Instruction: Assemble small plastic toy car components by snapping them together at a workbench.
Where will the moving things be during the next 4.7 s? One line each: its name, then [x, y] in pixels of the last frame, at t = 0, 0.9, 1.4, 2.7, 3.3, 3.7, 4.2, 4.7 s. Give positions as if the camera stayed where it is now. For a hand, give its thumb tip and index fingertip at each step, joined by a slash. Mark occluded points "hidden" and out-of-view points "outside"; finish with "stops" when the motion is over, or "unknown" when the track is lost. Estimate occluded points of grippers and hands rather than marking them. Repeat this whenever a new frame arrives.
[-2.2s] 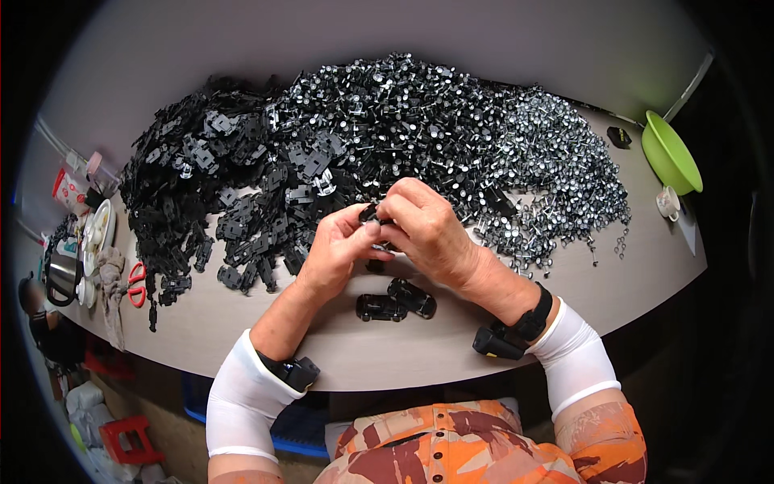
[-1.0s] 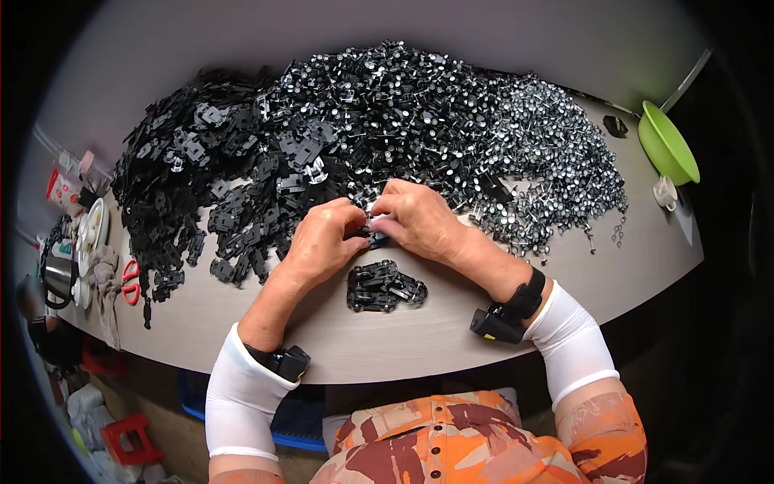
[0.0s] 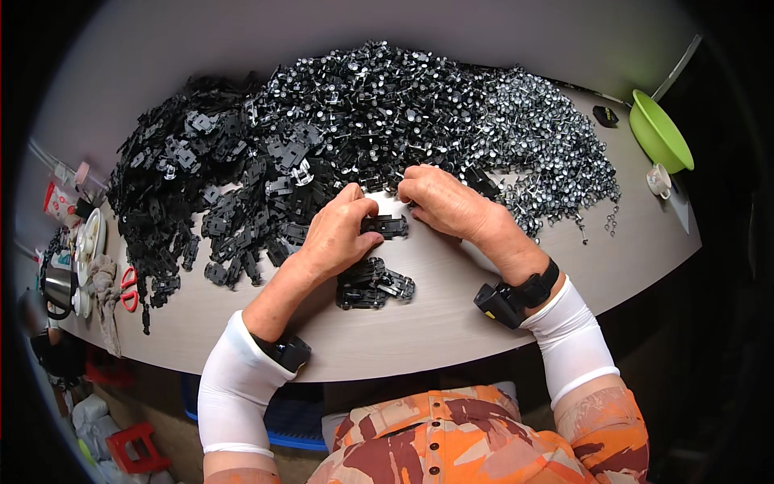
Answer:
black toy car chassis: [385, 226] [357, 199] [346, 202] [360, 195] [341, 191] [341, 192] [332, 192] [340, 197]
left hand: [374, 235]/[373, 211] [358, 205]/[354, 201] [341, 187]/[347, 181] [356, 202]/[359, 184] [335, 188]/[342, 172] [337, 192]/[341, 173] [331, 189]/[337, 173] [337, 194]/[345, 180]
right hand: [415, 210]/[406, 200] [362, 213]/[367, 209] [387, 197]/[384, 174] [379, 205]/[375, 164] [414, 187]/[413, 184] [403, 188]/[395, 178] [370, 218]/[380, 205] [396, 223]/[415, 223]

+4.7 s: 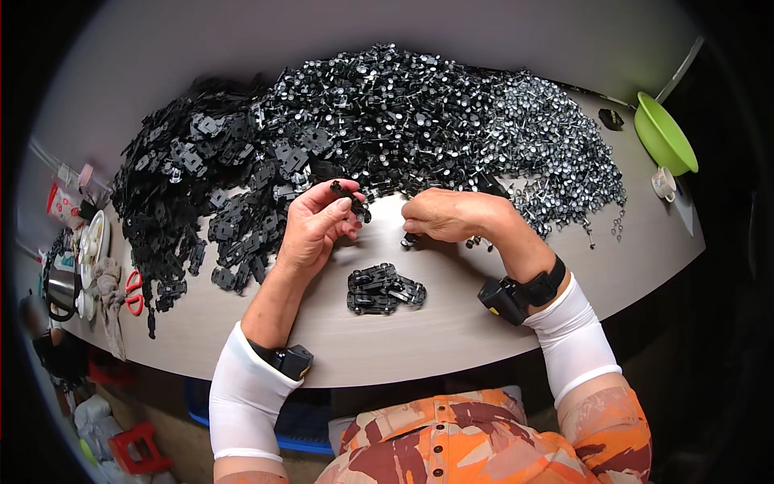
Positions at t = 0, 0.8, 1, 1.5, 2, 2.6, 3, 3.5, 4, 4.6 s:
black toy car chassis: [351, 202] [375, 238] [367, 236] [359, 214] [360, 201] [362, 202] [360, 218] [357, 200] [359, 201] [371, 214]
small metal axle with wheels: hidden hidden [388, 218] [403, 219] [368, 186] [369, 197] [368, 191] [366, 183] [367, 199] hidden
left hand: [347, 199]/[355, 185] [378, 242]/[384, 229] [373, 238]/[379, 225] [364, 218]/[369, 202] [360, 214]/[363, 181] [368, 221]/[366, 178] [369, 234]/[375, 197] [364, 215]/[354, 171] [362, 220]/[355, 174] [365, 233]/[379, 185]
right hand: [406, 228]/[425, 228] [378, 214]/[393, 218] [383, 202]/[390, 202] [408, 200]/[402, 192] [377, 190]/[377, 182] [378, 205]/[383, 196] [371, 213]/[371, 206] [373, 192]/[377, 182] [380, 205]/[381, 197] [393, 219]/[397, 215]

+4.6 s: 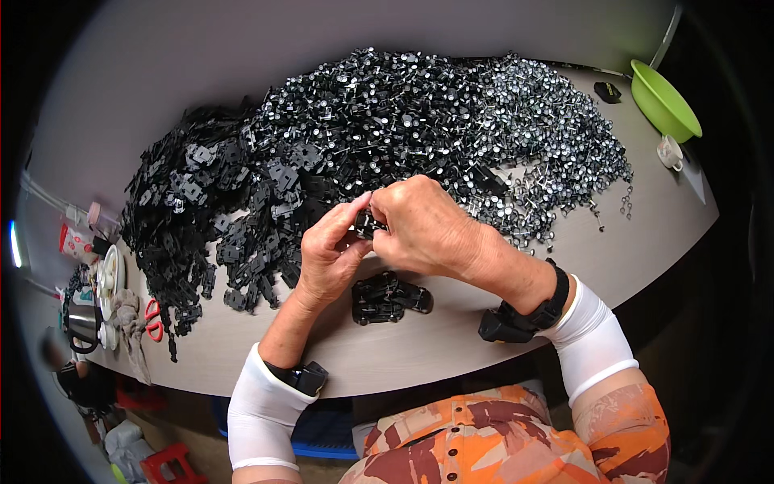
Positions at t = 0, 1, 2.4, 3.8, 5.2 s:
black toy car chassis: [366, 224] [389, 263] [387, 255] stops
black toy car chassis: hidden hidden hidden [354, 246] [348, 206]
left hand: [365, 242]/[371, 193] [327, 201]/[332, 198] [324, 208]/[330, 201] [345, 254]/[339, 238] [355, 215]/[349, 186]
right hand: [389, 226]/[393, 221] [411, 247]/[409, 241] [404, 198]/[392, 198] [403, 198]/[403, 191] [374, 204]/[369, 196]

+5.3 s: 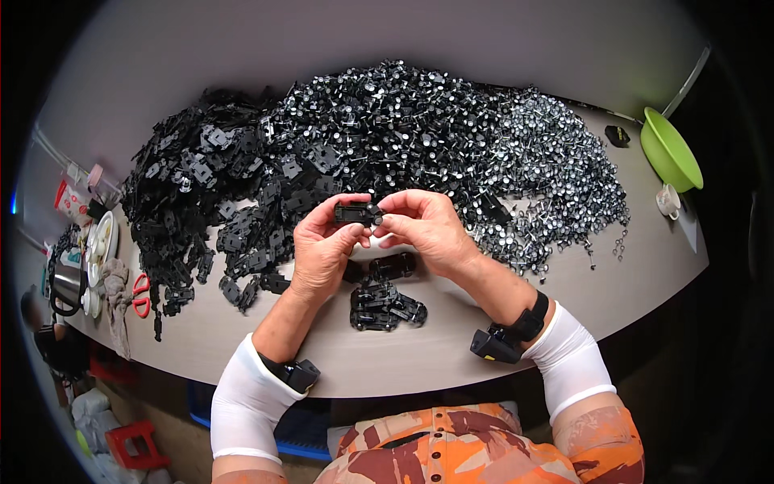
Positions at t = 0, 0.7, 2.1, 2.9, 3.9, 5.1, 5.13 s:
black toy car chassis: [358, 214] [372, 228] [363, 221] [377, 232] [371, 232] [370, 252] [370, 252]
left hand: [364, 222]/[362, 194] [378, 243]/[374, 200] [356, 215]/[355, 211] [367, 222]/[363, 226] [361, 217]/[367, 219] [359, 231]/[365, 230] [361, 232]/[366, 232]
right hand: [383, 217]/[379, 209] [386, 231]/[388, 227] [414, 217]/[413, 213] [393, 238]/[386, 213] [388, 243]/[388, 221] [423, 244]/[424, 222] [411, 237]/[413, 214]

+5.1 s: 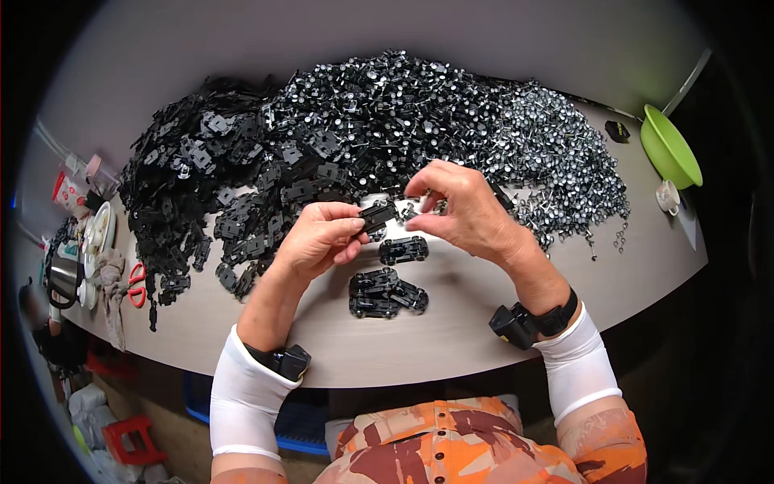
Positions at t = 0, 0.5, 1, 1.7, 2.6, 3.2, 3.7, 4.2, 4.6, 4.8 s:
black toy car chassis: [376, 215] [367, 200] [359, 199] [375, 229] [378, 190] [348, 192] [379, 218] [371, 210] stops
small metal axle with wheels: [409, 212] [395, 199] [388, 201] [384, 215] [398, 191] hidden hidden hidden hidden hidden
small metal axle with wheels: hidden hidden hidden hidden hidden [409, 212] [395, 203] [387, 195] [379, 206] [378, 206]
left hand: [362, 218]/[367, 218] [361, 214]/[363, 186] [351, 191]/[362, 192] [372, 216]/[380, 226] [367, 206]/[371, 179] [347, 190]/[352, 174] [381, 226]/[384, 202] [367, 211]/[377, 193] [382, 225]/[379, 183] [384, 224]/[379, 182]
right hand: [413, 222]/[415, 198] [387, 215]/[395, 191] [388, 216]/[394, 193] [392, 237]/[384, 209] [394, 207]/[398, 184] [417, 221]/[423, 208] [398, 199]/[399, 217] [403, 204]/[393, 191] [388, 208]/[387, 199] [389, 208]/[388, 200]

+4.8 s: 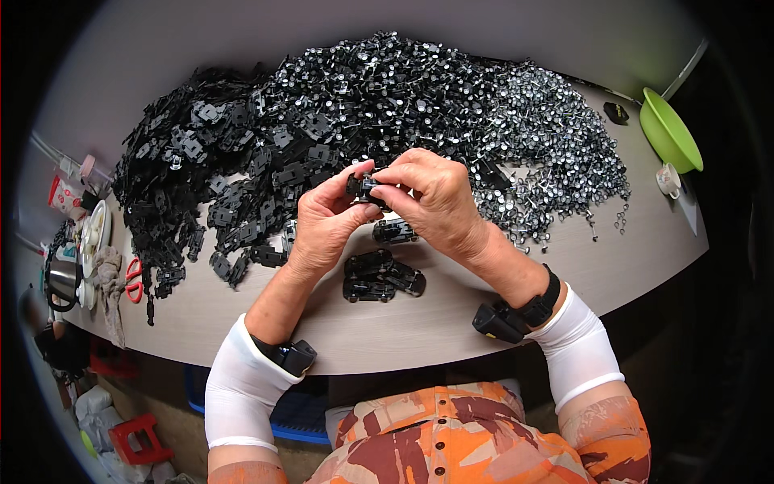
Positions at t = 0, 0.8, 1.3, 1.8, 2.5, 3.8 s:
black toy car chassis: [368, 261] [368, 261] [368, 261] [368, 261] [349, 277] hidden
black toy car chassis: [361, 215] [361, 215] [361, 215] [375, 210] [313, 269] hidden
black toy car chassis: [365, 190] [362, 188] [345, 191] [352, 210] hidden hidden
black toy car chassis: [368, 290] [368, 290] [368, 290] [368, 290] [353, 305] hidden
left hand: [377, 205]/[371, 162] [380, 204]/[377, 167] [340, 176]/[347, 174] [350, 219]/[359, 192] [310, 239]/[311, 223] [287, 240]/[283, 213]
right hand: [380, 188]/[379, 180] [378, 198]/[385, 189] [397, 187]/[398, 185] [421, 236]/[417, 213] [384, 315]/[342, 246] [308, 347]/[302, 338]

